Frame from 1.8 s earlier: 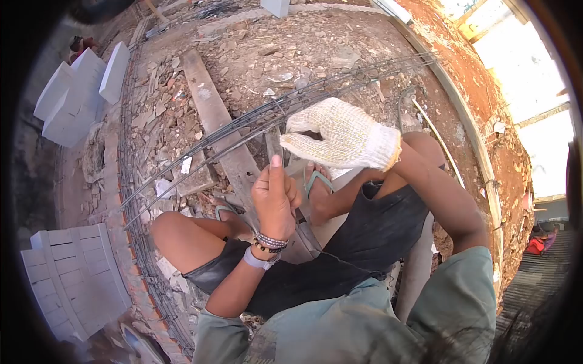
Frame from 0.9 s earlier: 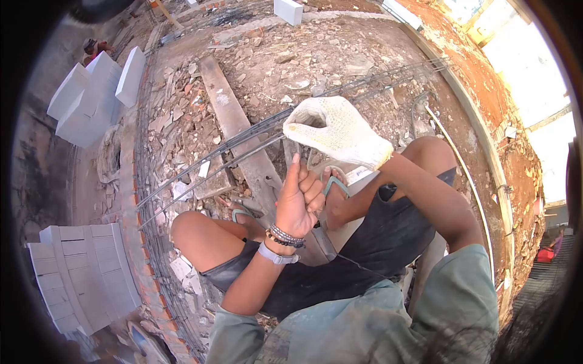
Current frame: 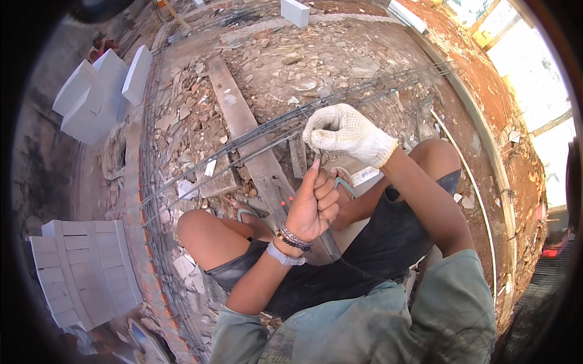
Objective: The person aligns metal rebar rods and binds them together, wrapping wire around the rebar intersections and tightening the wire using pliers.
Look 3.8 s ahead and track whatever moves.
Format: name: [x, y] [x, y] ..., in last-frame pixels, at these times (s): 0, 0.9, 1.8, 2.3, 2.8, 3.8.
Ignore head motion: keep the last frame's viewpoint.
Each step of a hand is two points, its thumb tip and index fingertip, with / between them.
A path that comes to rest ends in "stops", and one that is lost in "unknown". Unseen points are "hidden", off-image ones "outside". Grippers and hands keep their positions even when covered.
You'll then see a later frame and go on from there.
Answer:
thin binding wire: [331, 233] [335, 242] [340, 241] [337, 244] [333, 239] [333, 217]
left hand: [312, 162]/[312, 187] [328, 169]/[322, 195] [337, 173]/[331, 196] [328, 177]/[322, 203] [320, 166]/[317, 194] [312, 149]/[324, 164]
right hand: [308, 140]/[310, 142] [339, 141]/[326, 148] [349, 147]/[335, 161] [340, 145]/[336, 142] [336, 125]/[325, 121] [326, 198]/[325, 198]

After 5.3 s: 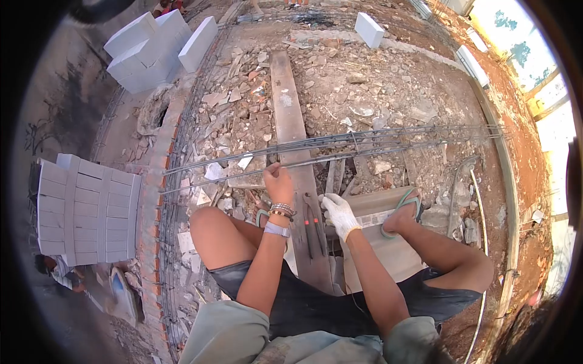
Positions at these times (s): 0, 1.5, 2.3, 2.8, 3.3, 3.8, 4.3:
thin binding wire: [305, 187] [298, 169] [300, 166] [300, 169] [299, 176] [300, 184] [330, 276]
left hand: [284, 167]/[281, 166] [295, 156]/[291, 156] [301, 165]/[299, 160] [301, 163]/[294, 164] [300, 169]/[294, 172] [297, 168]/[301, 172] [298, 172]/[300, 184]
right hand: [324, 198]/[321, 195] [299, 164]/[297, 165] [301, 167]/[300, 168] [299, 167]/[298, 168] [300, 174]/[302, 178] [309, 208]/[320, 196] [315, 233]/[329, 219]

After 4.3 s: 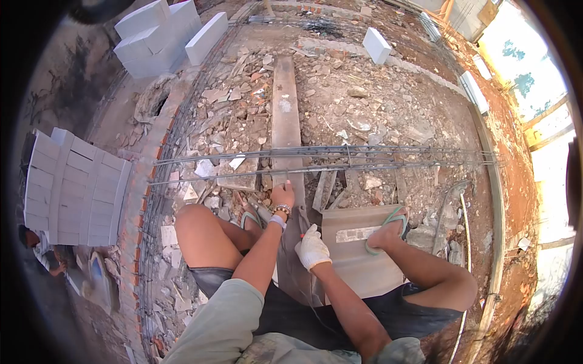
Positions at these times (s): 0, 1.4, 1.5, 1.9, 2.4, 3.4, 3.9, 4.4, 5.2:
thin binding wire: [311, 287] [277, 277] [277, 277] [273, 274] [275, 272] [267, 271] [267, 273] [274, 279] [326, 261]
pliers with black and orange handles: [306, 233] [308, 203] [308, 203] [300, 203] [298, 207] [293, 201] [292, 202] [289, 198] [299, 193]
left hand: [289, 179]/[289, 191] [282, 174]/[278, 187] [281, 174]/[275, 187] [281, 174]/[276, 188] [284, 182]/[281, 186] [284, 179]/[286, 183] [284, 179]/[286, 184] [298, 183]/[281, 188] [296, 173]/[293, 182]
right hand: [299, 241]/[315, 229] [310, 213]/[305, 203] [310, 214]/[305, 203] [307, 214]/[302, 204] [304, 218]/[297, 209] [298, 212]/[287, 195] [295, 207]/[290, 196] [287, 204]/[290, 206] [293, 217]/[309, 213]

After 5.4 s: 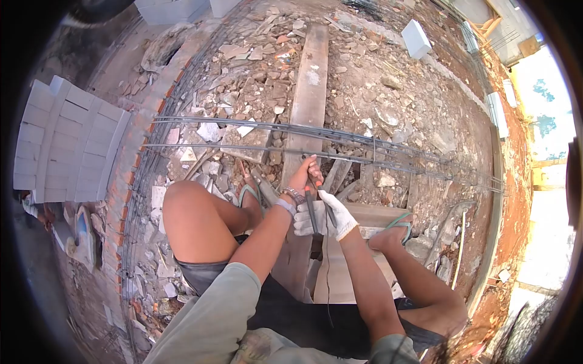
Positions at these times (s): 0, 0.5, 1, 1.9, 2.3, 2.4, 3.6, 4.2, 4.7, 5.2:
thin binding wire: [328, 262] [326, 266] [319, 264] [315, 269] [314, 271] [316, 263] [364, 222] [355, 236] [344, 251] [344, 249]
pliers with black and orange handles: [313, 185] [313, 191] [316, 190] [310, 189] [309, 190] [314, 188] [333, 171] [327, 181] [322, 186] [337, 171]
left hand: [314, 154]/[309, 165] [321, 166]/[312, 181] [322, 170]/[303, 171] [320, 165]/[314, 175] [317, 160]/[314, 171] [319, 160]/[320, 172] [335, 162]/[329, 168] [326, 159]/[331, 175] [320, 158]/[317, 171] [329, 154]/[330, 162]
right hand: [320, 193]/[301, 207] [313, 207]/[313, 210] [317, 207]/[310, 209] [294, 209]/[309, 209] [302, 205]/[300, 212] [305, 206]/[307, 214] [345, 195]/[353, 197] [325, 203]/[340, 197] [317, 202]/[315, 209] [343, 191]/[345, 196]

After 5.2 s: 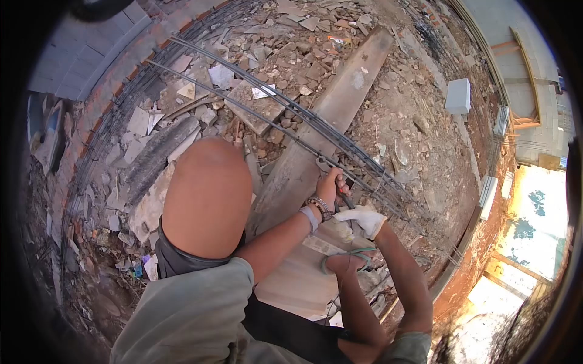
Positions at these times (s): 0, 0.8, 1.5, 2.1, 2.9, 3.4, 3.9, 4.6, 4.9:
thin binding wire: [312, 269] [313, 266] [311, 278] [310, 266] [323, 261] [310, 294] [315, 280] [322, 260] [324, 253]
pliers with black and orange handles: [341, 191] [319, 197] [324, 204] [337, 204] [362, 202] [304, 193] [310, 182] [310, 171] [307, 181]
left hand: [340, 169]/[338, 178] [311, 171]/[316, 181] [319, 185]/[321, 188] [322, 165]/[315, 168] [320, 172]/[321, 179] [308, 157]/[306, 178] [318, 185]/[297, 170] [309, 179]/[300, 168] [306, 185]/[295, 168]
right hand: [338, 214]/[336, 218] [312, 226]/[316, 201] [314, 226]/[335, 202] [331, 224]/[335, 204] [357, 225]/[360, 208] [300, 217]/[303, 195] [297, 196]/[291, 190] [294, 193]/[288, 184] [290, 206]/[290, 195]

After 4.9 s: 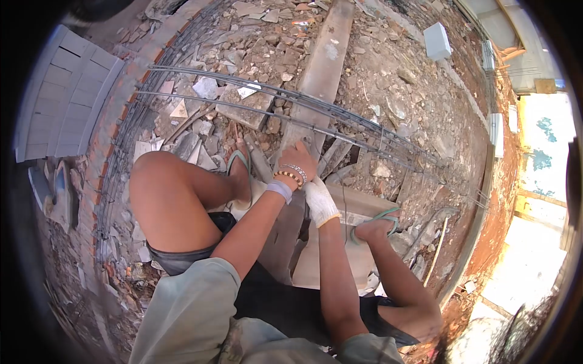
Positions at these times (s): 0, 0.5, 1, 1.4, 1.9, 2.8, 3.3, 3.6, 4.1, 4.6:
thin binding wire: [346, 218] hidden hidden hidden [366, 205] [353, 245] [343, 248] [326, 251] [346, 252] [351, 250]
pliers with black and orange handles: [310, 155] [317, 169] [315, 162] [313, 154] [319, 157] [320, 162] [322, 165] [320, 163] [327, 167] [329, 166]
left hand: [310, 159]/[296, 147] [322, 155]/[300, 139] [320, 153]/[304, 142] [319, 150]/[299, 139] [333, 153]/[311, 151] [325, 144]/[324, 152] [330, 146]/[329, 158] [333, 148]/[325, 170] [338, 154]/[334, 160] [337, 155]/[335, 161]
right hand: [299, 180]/[298, 171] [308, 177]/[308, 161] [305, 175]/[299, 169] [304, 174]/[298, 173] [308, 175]/[312, 174] [321, 185]/[327, 193] [314, 191]/[312, 191] [312, 188]/[321, 184] [325, 190]/[331, 179] [328, 190]/[334, 182]

